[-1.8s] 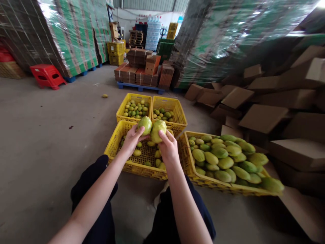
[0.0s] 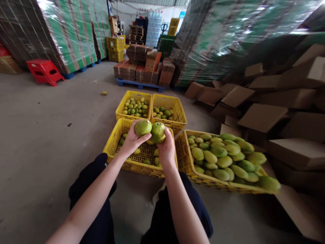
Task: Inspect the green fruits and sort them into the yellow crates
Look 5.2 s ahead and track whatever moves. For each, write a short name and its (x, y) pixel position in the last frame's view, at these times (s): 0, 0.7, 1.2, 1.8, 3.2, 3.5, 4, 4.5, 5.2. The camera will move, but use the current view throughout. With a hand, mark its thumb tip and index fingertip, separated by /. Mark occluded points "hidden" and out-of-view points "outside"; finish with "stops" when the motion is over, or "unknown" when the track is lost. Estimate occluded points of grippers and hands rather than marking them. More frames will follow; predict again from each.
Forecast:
smooth green fruit: (143, 127) (143, 130) (143, 130) (142, 129) (142, 126) (142, 126) (143, 125) (138, 132) (134, 137)
large yellow-green fruit: (158, 131) (161, 133) (161, 135) (156, 139) (160, 130) (158, 129) (157, 132) (156, 136) (159, 139)
left hand: (151, 134)/(144, 122) (151, 142)/(146, 122) (151, 141)/(146, 122) (147, 129)/(144, 127) (148, 133)/(139, 121) (148, 134)/(141, 120) (138, 123)/(139, 124) (138, 123)/(139, 125) (135, 120)/(137, 129)
right hand: (165, 129)/(158, 126) (163, 140)/(162, 125) (157, 144)/(164, 129) (152, 134)/(155, 127) (152, 134)/(164, 123) (152, 136)/(163, 124) (165, 127)/(162, 128) (160, 129)/(154, 129) (165, 129)/(157, 127)

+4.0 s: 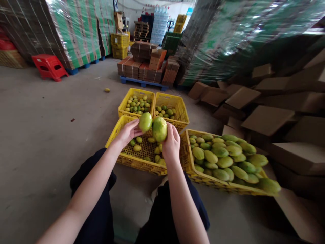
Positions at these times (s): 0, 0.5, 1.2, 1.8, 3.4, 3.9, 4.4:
smooth green fruit: (146, 122) (141, 128) (136, 132) (137, 126) hidden hidden hidden
large yellow-green fruit: (159, 129) (158, 133) (161, 136) (159, 131) hidden (174, 104) hidden
left hand: (141, 120)/(142, 121) (141, 120)/(142, 122) (138, 116)/(140, 125) (134, 120)/(140, 117) (123, 153)/(122, 155) (113, 157)/(113, 153) (116, 159)/(116, 155)
right hand: (168, 124)/(164, 125) (162, 126)/(156, 126) (168, 126)/(160, 123) (165, 126)/(163, 122) unknown

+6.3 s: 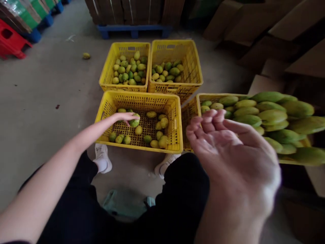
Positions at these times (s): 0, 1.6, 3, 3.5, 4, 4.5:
bumpy dark green fruit: (134, 121) (236, 124) hidden (87, 155) (87, 155) (108, 142)
smooth yellowish fruit: hidden (133, 135) (106, 111) (108, 114) (109, 112) (112, 108)
left hand: (143, 116)/(140, 114) (146, 127)/(141, 124) (80, 94)/(120, 96) (92, 97)/(102, 104) (92, 93)/(110, 96) (99, 95)/(111, 90)
right hand: (225, 120)/(226, 111) (217, 112)/(198, 116) (137, 120)/(152, 116) (142, 102)/(142, 106) (142, 100)/(138, 104) (151, 97)/(143, 101)

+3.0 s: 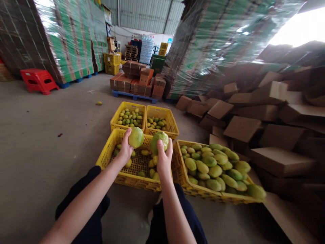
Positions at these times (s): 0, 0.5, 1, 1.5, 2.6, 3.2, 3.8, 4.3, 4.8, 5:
bumpy dark green fruit: (159, 142) (150, 143) (151, 143) (152, 143) (150, 145) (151, 149) (156, 149) (155, 146) (147, 141) (146, 142)
smooth yellowish fruit: (136, 137) (134, 139) (133, 138) (133, 137) (132, 142) (137, 147) (141, 145) (136, 144) (136, 146) (135, 147)
left hand: (131, 127)/(141, 131) (129, 129)/(132, 133) (126, 127)/(136, 130) (129, 129)/(135, 128) (132, 131)/(133, 132) (141, 138)/(139, 137) (143, 136)/(143, 135) (136, 133)/(136, 134) (135, 137)/(140, 131) (132, 135)/(140, 132)
right hand: (157, 139)/(159, 140) (155, 135)/(153, 137) (155, 134)/(151, 136) (157, 134)/(153, 135) (154, 136)/(151, 138) (147, 143)/(151, 142) (157, 140)/(156, 141) (158, 138)/(156, 139) (131, 148)/(140, 135) (126, 153)/(138, 136)

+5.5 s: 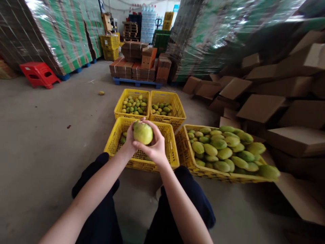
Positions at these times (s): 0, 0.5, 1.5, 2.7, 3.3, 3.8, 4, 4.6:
bumpy dark green fruit: (146, 130) (140, 132) (140, 133) (141, 134) (137, 131) (138, 127) (140, 127) (144, 128)
smooth yellowish fruit: (143, 132) (156, 137) (153, 138) (154, 138) (151, 130) (152, 130) (154, 131) (158, 133)
left hand: (137, 121)/(143, 121) (137, 121)/(143, 128) (137, 126)/(146, 132) (137, 126)/(147, 131) (134, 117)/(137, 123) (134, 115)/(138, 117) (137, 116)/(140, 117) (151, 130)/(148, 119)
right hand: (134, 141)/(143, 121) (162, 126)/(154, 129) (160, 129)/(150, 130) (161, 129)/(152, 130) (151, 127)/(152, 122) (155, 125)/(153, 122) (157, 126)/(156, 122) (162, 127)/(160, 124)

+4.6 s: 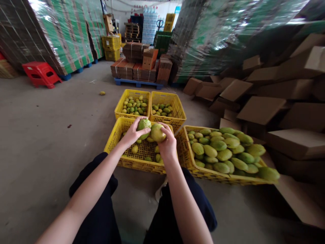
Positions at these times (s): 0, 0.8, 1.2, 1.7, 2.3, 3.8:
bumpy dark green fruit: (144, 128) (136, 125) (135, 125) (138, 123) (139, 126) (141, 133)
smooth yellowish fruit: (158, 133) (157, 131) (155, 130) (156, 127) (154, 128) (151, 125)
left hand: (151, 130)/(148, 119) (134, 115)/(145, 117) (133, 119)/(139, 117) (134, 114)/(145, 119) (134, 115)/(141, 120) (134, 116)/(150, 118)
right hand: (162, 127)/(160, 124) (162, 123)/(158, 125) (159, 121)/(153, 126) (159, 124)/(154, 123) (157, 125)/(154, 125) (131, 141)/(144, 121)

